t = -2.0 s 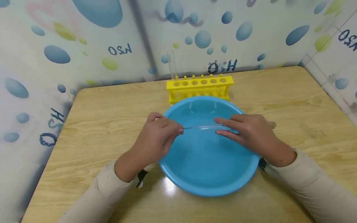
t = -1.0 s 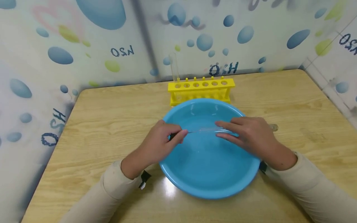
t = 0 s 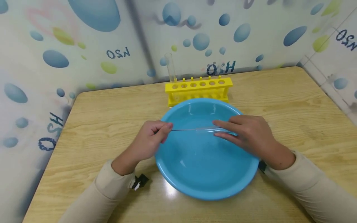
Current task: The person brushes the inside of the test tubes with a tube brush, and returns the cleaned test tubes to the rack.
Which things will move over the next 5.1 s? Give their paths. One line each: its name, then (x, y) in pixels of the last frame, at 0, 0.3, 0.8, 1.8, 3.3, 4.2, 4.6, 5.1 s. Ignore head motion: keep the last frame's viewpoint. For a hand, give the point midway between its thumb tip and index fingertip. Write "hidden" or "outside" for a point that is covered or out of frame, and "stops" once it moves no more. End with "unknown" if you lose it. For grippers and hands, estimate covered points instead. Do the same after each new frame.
wire-handled tube brush: (211, 129) (206, 128) (198, 130) (183, 129) (170, 123) (170, 119) (175, 122) (184, 123)
left hand: (164, 133) (158, 132) (151, 137) (129, 133) (116, 126) (120, 121) (125, 125) (136, 129)

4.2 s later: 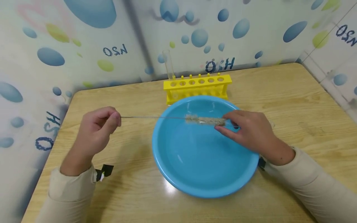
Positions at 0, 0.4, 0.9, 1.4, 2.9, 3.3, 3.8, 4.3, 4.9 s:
wire-handled tube brush: (169, 118) (174, 120) (183, 121) (193, 125) (218, 126) stops
left hand: (117, 120) (123, 124) (134, 128) (147, 138) (176, 138) (177, 133) (177, 132) (175, 136) (177, 132)

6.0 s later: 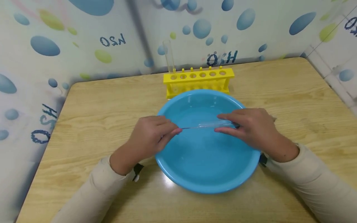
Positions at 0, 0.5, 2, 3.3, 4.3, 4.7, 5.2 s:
wire-handled tube brush: (220, 125) (219, 123) (206, 124) (178, 124) (166, 120) (169, 124) (180, 125)
left hand: (178, 134) (175, 132) (160, 133) (121, 127) (107, 120) (117, 119) (129, 125)

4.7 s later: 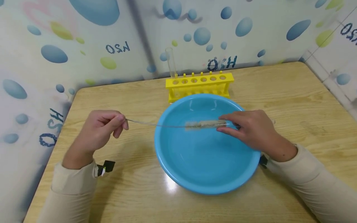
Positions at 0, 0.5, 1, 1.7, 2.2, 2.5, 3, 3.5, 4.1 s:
wire-handled tube brush: (172, 127) (182, 128) (191, 128) (204, 130) (217, 127) (219, 127) stops
left hand: (122, 123) (134, 128) (147, 133) (164, 144) (172, 142) (178, 139) (176, 135) (178, 131) (180, 139)

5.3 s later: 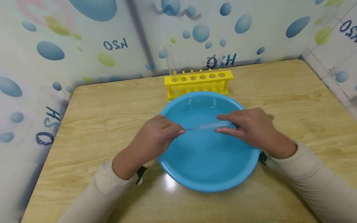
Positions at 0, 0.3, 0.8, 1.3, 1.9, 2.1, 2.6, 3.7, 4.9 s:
wire-handled tube brush: (220, 125) (220, 125) (221, 125) (220, 126) (217, 123) (219, 125) (216, 126) (194, 123) (183, 118)
left hand: (180, 136) (180, 136) (179, 140) (181, 135) (174, 133) (176, 137) (170, 135) (143, 125) (130, 117)

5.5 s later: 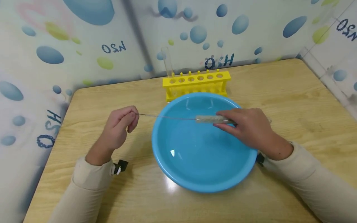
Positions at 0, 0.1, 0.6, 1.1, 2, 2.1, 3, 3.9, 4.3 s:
wire-handled tube brush: (183, 119) (183, 118) (185, 119) (187, 120) (189, 121) (195, 121) (206, 123) (216, 124) (216, 125)
left hand: (131, 119) (132, 119) (133, 121) (133, 122) (139, 125) (144, 128) (158, 134) (171, 132) (171, 133)

